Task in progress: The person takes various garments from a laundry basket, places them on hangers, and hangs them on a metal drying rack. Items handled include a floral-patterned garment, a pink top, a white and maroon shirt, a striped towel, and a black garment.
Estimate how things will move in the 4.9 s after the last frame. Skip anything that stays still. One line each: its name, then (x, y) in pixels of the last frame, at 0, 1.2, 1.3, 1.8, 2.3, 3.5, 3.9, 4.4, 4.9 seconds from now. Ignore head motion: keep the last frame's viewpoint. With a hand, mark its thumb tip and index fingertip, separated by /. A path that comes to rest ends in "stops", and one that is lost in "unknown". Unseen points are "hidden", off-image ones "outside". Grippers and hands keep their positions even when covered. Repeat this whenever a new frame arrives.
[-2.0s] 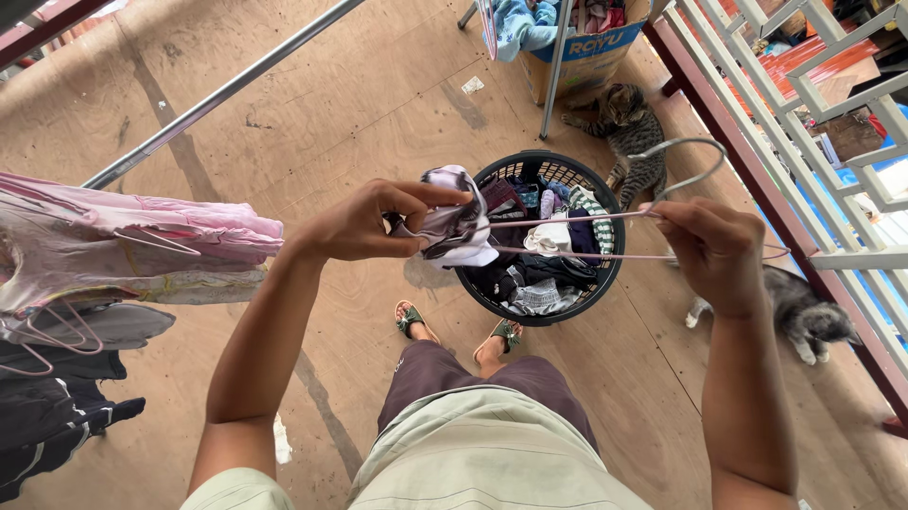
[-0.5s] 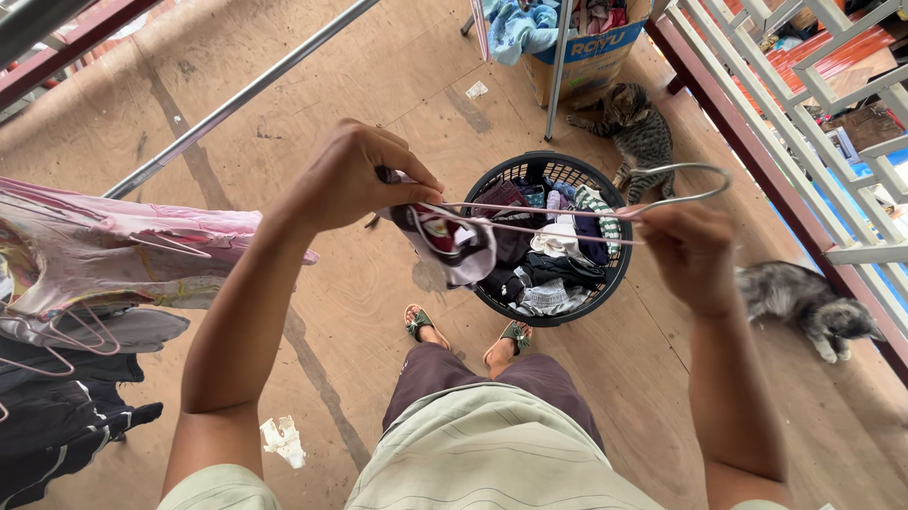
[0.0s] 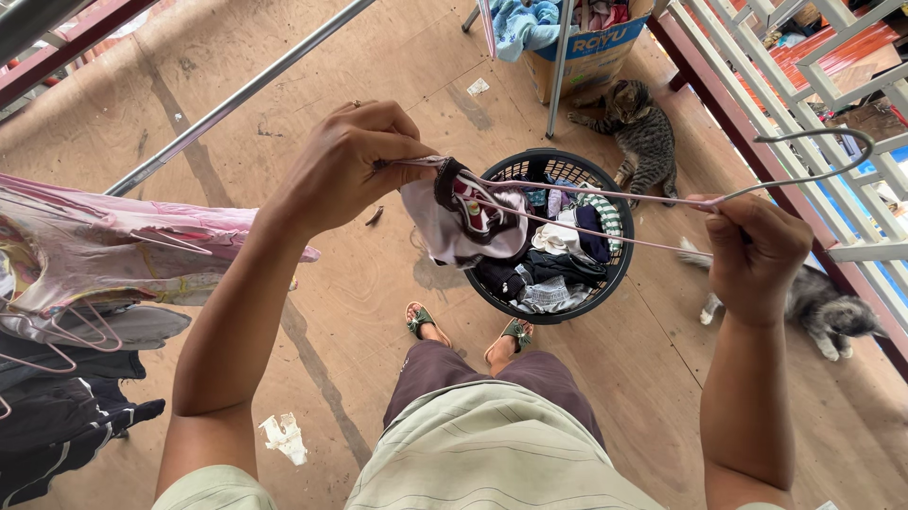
white and maroon shirt: (463, 215) (490, 223) (490, 224) (472, 216) (481, 213) (373, 202) (349, 227) (341, 235) (343, 226)
pink wire hanger: (638, 213) (549, 185) (555, 185) (432, 187) (438, 198) (312, 138) (309, 188) (300, 200) (288, 178)
left hand: (431, 177)/(430, 162) (489, 186)/(474, 180) (487, 189)/(474, 184) (392, 186)/(369, 195) (395, 186)/(368, 200) (233, 196)/(200, 189) (213, 230)/(192, 231) (207, 235)/(185, 237) (211, 217)/(198, 220)
right hand: (708, 204)/(706, 209) (543, 263)/(556, 258) (523, 235)/(538, 231) (546, 179)/(542, 177) (589, 170)/(590, 147) (492, 134)/(494, 131) (440, 151)/(435, 139) (528, 51)/(529, 53) (484, 180)/(479, 192)

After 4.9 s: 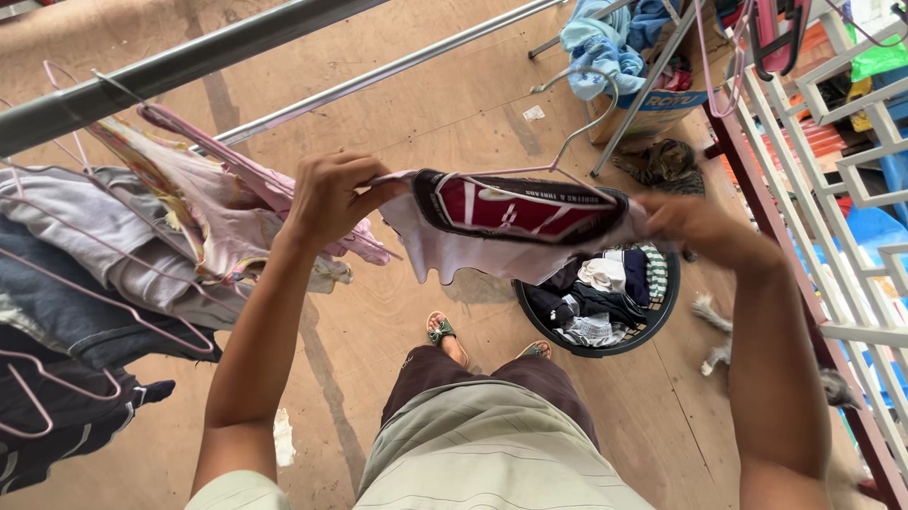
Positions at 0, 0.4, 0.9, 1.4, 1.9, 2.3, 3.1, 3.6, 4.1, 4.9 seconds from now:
white and maroon shirt: (508, 224) (533, 216) (355, 154) (334, 153) (282, 207) stops
pink wire hanger: (539, 173) (545, 159) (291, 127) (297, 111) (460, 274) stops
pink wire hanger: (721, 64) (721, 64) (721, 64) (721, 64) (721, 64) outside (799, 75) (690, 79) (594, 258) (632, 324)
left hand: (405, 187)/(384, 186) (377, 164)/(340, 126) (318, 170)/(218, 125) (384, 191)/(377, 156) (497, 261)/(508, 245) (493, 244)/(503, 229) (560, 281)/(572, 269) (574, 297)/(580, 283) (574, 279)/(577, 266) (578, 312)/(588, 286)
right hand: (650, 215)/(628, 223) (635, 242)/(610, 228) (387, 220)/(383, 216) (387, 204)/(385, 203) (709, 57)/(750, 40) (735, 54)/(749, 31) (711, 85)/(723, 81) (658, 143)/(678, 103) (614, 351)/(610, 336) (620, 353)/(619, 349)

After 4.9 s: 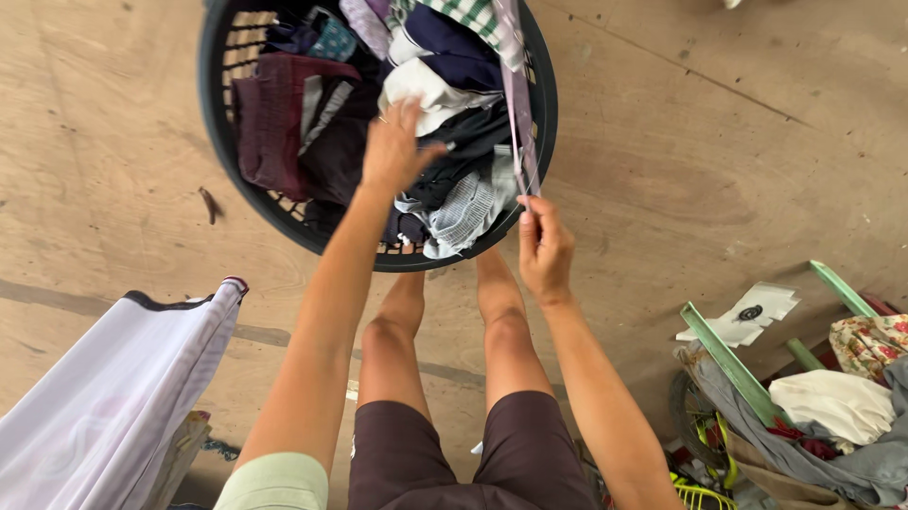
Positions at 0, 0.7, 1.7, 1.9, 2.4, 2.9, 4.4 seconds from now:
navy and white striped polo shirt: (440, 74) (425, 60) outside outside outside outside outside
pink wire hanger: (519, 113) (540, 130) outside outside outside outside outside
left hand: (445, 149)/(418, 94) (417, 100)/(406, 83) (117, 388)/(161, 348) (158, 451)/(222, 401) outside outside outside
right hand: (526, 212)/(523, 201) (564, 215)/(565, 212) outside outside outside outside (511, 435)/(487, 427)

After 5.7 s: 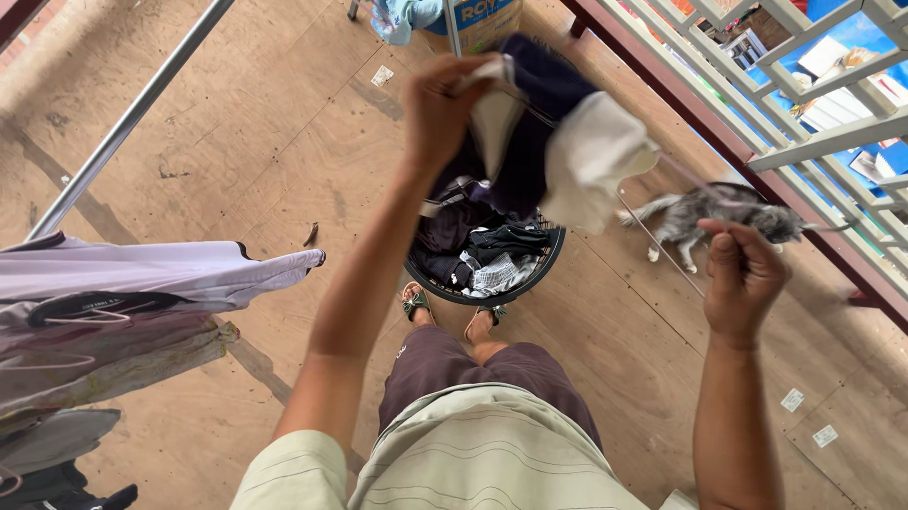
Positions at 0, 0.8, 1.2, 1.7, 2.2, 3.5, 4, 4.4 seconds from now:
navy and white striped polo shirt: (546, 135) (496, 180) (504, 188) (506, 154) (460, 196) (494, 199) (487, 221) (496, 206)
pink wire hanger: (674, 205) (633, 245) (592, 205) (611, 163) (597, 184) (425, 171) (467, 221) (449, 191)
left hand: (492, 83)/(490, 60) (482, 120)/(486, 84) (521, 131)/(513, 100) (524, 129)/(511, 123) (452, 162)/(444, 149) (382, 172)/(365, 171) (463, 237)/(453, 213) (433, 203)/(424, 195)
right hand: (719, 233)/(706, 225) (663, 248)/(646, 241) (593, 215)/(585, 211) (722, 191)/(778, 169) (522, 194)/(519, 183) (637, 146)/(621, 154) (577, 160)/(557, 143) (608, 173)/(610, 162)

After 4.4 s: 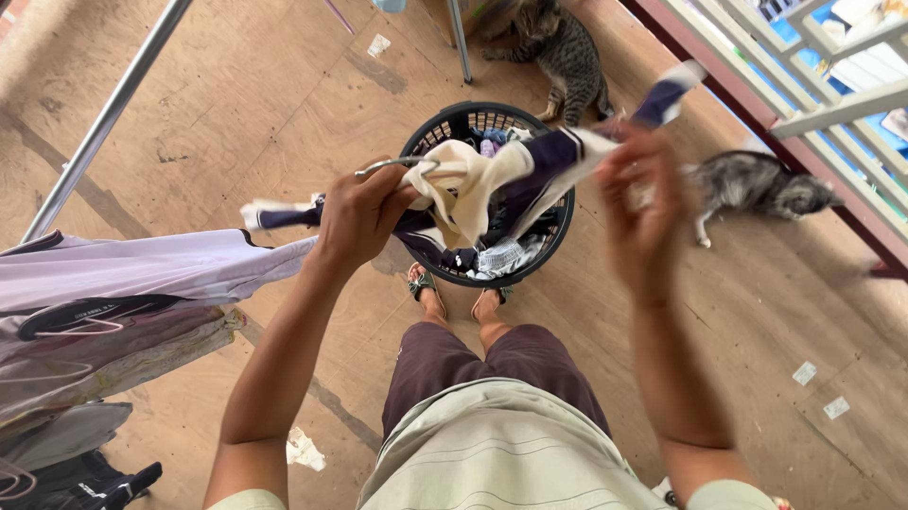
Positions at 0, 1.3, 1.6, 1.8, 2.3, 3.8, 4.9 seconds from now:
navy and white striped polo shirt: (482, 184) (468, 165) (533, 167) (515, 167) (488, 153) (257, 185) (193, 271)
pink wire hanger: (433, 170) (622, 106) (549, 126) (525, 126) (435, 108) outside hidden
left hand: (418, 184)/(409, 176) (203, 98)/(191, 133) (416, 167)/(403, 130) (412, 155)/(401, 144) (315, 167)/(312, 163) (220, 291)/(184, 283) (439, 234)/(428, 205)
right hand: (597, 145)/(601, 134) (703, 160)/(702, 163) (664, 156)/(669, 156) (645, 155)/(651, 143) (695, 82)/(698, 91) (208, 246)/(211, 236) (510, 39)/(512, 51)

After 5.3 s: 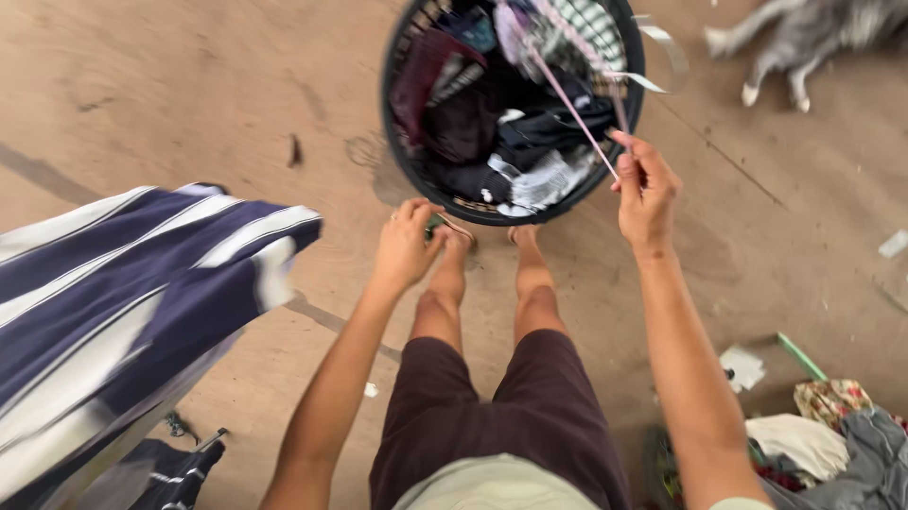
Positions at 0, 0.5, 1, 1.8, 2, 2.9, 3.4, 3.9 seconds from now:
green and white striped garment: (582, 28) (582, 28) (560, 51) (494, 207) (500, 191) (444, 225) (391, 192) (427, 182)
pink wire hanger: (582, 92) (603, 87) (597, 89) (543, 128) (525, 87) (530, 83) (492, 75) (451, 121)
left hand: (445, 231)/(438, 208) (516, 96)/(523, 61) (551, 69)/(560, 46) (432, 158)/(480, 147) (475, 208)/(482, 161) (391, 191)/(419, 181) (418, 218)/(415, 210) (404, 216)/(441, 215)
right hand: (622, 152)/(616, 137) (611, 143)/(608, 134) (599, 151)/(597, 151) (520, 252)/(544, 190) (519, 221)/(531, 181) (500, 223)/(514, 167) (487, 205)/(488, 163) (455, 251)/(466, 207)

